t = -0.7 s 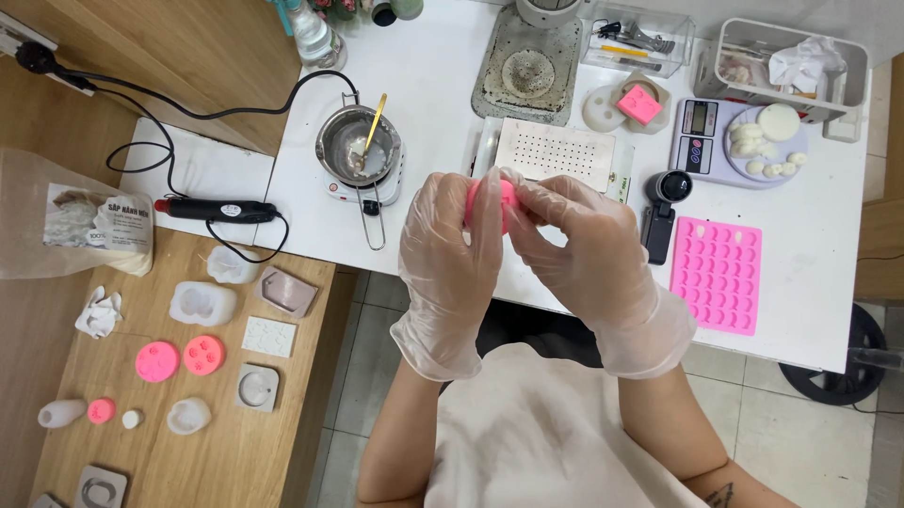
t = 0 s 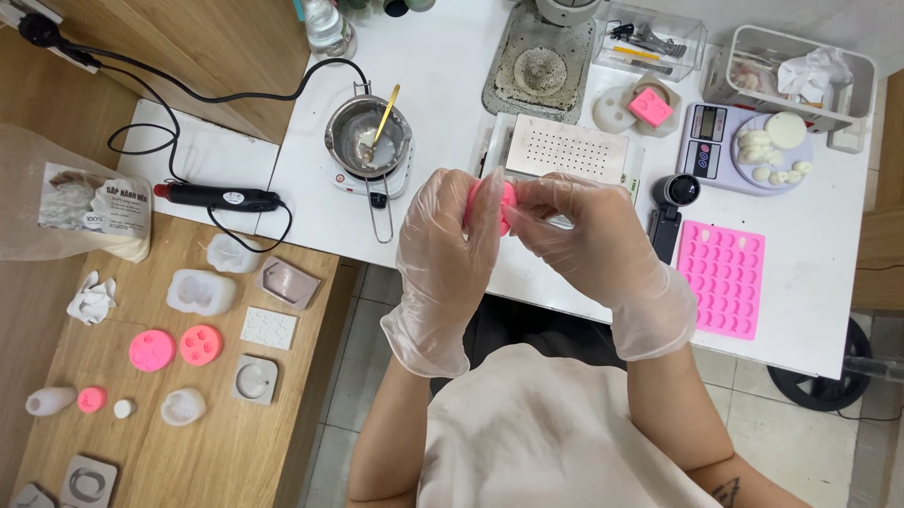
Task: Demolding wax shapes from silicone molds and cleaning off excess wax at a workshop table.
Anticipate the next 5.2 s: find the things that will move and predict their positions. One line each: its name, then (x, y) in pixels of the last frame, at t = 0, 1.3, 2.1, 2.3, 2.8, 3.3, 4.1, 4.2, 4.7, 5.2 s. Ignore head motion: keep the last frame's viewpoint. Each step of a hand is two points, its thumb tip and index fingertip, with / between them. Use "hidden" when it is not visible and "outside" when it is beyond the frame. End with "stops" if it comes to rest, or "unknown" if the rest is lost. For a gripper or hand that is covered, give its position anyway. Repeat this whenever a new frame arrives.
small round pink silicone flower mold: (490, 206) (357, 153) (318, 108) (323, 106) (343, 116) (350, 124) (343, 105) (340, 104) (339, 120) (380, 109)
left hand: (497, 179)/(485, 220) (350, 135)/(343, 159) (310, 90)/(317, 117) (314, 94)/(323, 108) (327, 98)/(334, 113) (340, 109)/(342, 127) (323, 103)/(343, 105) (319, 104)/(341, 105) (335, 116)/(355, 106) (317, 134)/(340, 131)
right hand: (509, 218)/(503, 200) (371, 161)/(378, 150) (381, 143)/(395, 144) (385, 129)/(366, 109) (348, 125)/(355, 111) (359, 135)/(361, 119) (385, 136)/(379, 129) (375, 131)/(374, 126) (353, 141)/(330, 98) (378, 126)/(372, 104)

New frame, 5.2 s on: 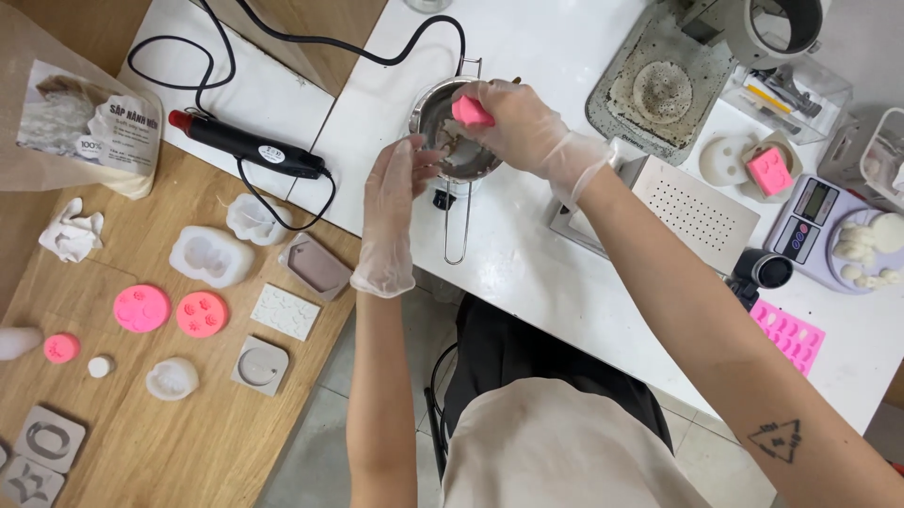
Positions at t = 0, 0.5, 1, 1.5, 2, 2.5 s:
small round pink silicone flower mold: (473, 111) (504, 168) (696, 310) (620, 330) (286, 380) (235, 428)
left hand: (405, 147)/(427, 140) (438, 229)/(459, 216) (604, 308)/(616, 304) (616, 339)/(623, 320) (291, 386)/(280, 377) (236, 430)/(215, 454)
right hand: (468, 133)/(463, 102) (484, 181)/(495, 156) (738, 322)/(692, 265) (645, 336)/(629, 291) (637, 326)/(616, 295) (575, 337)/(552, 317)

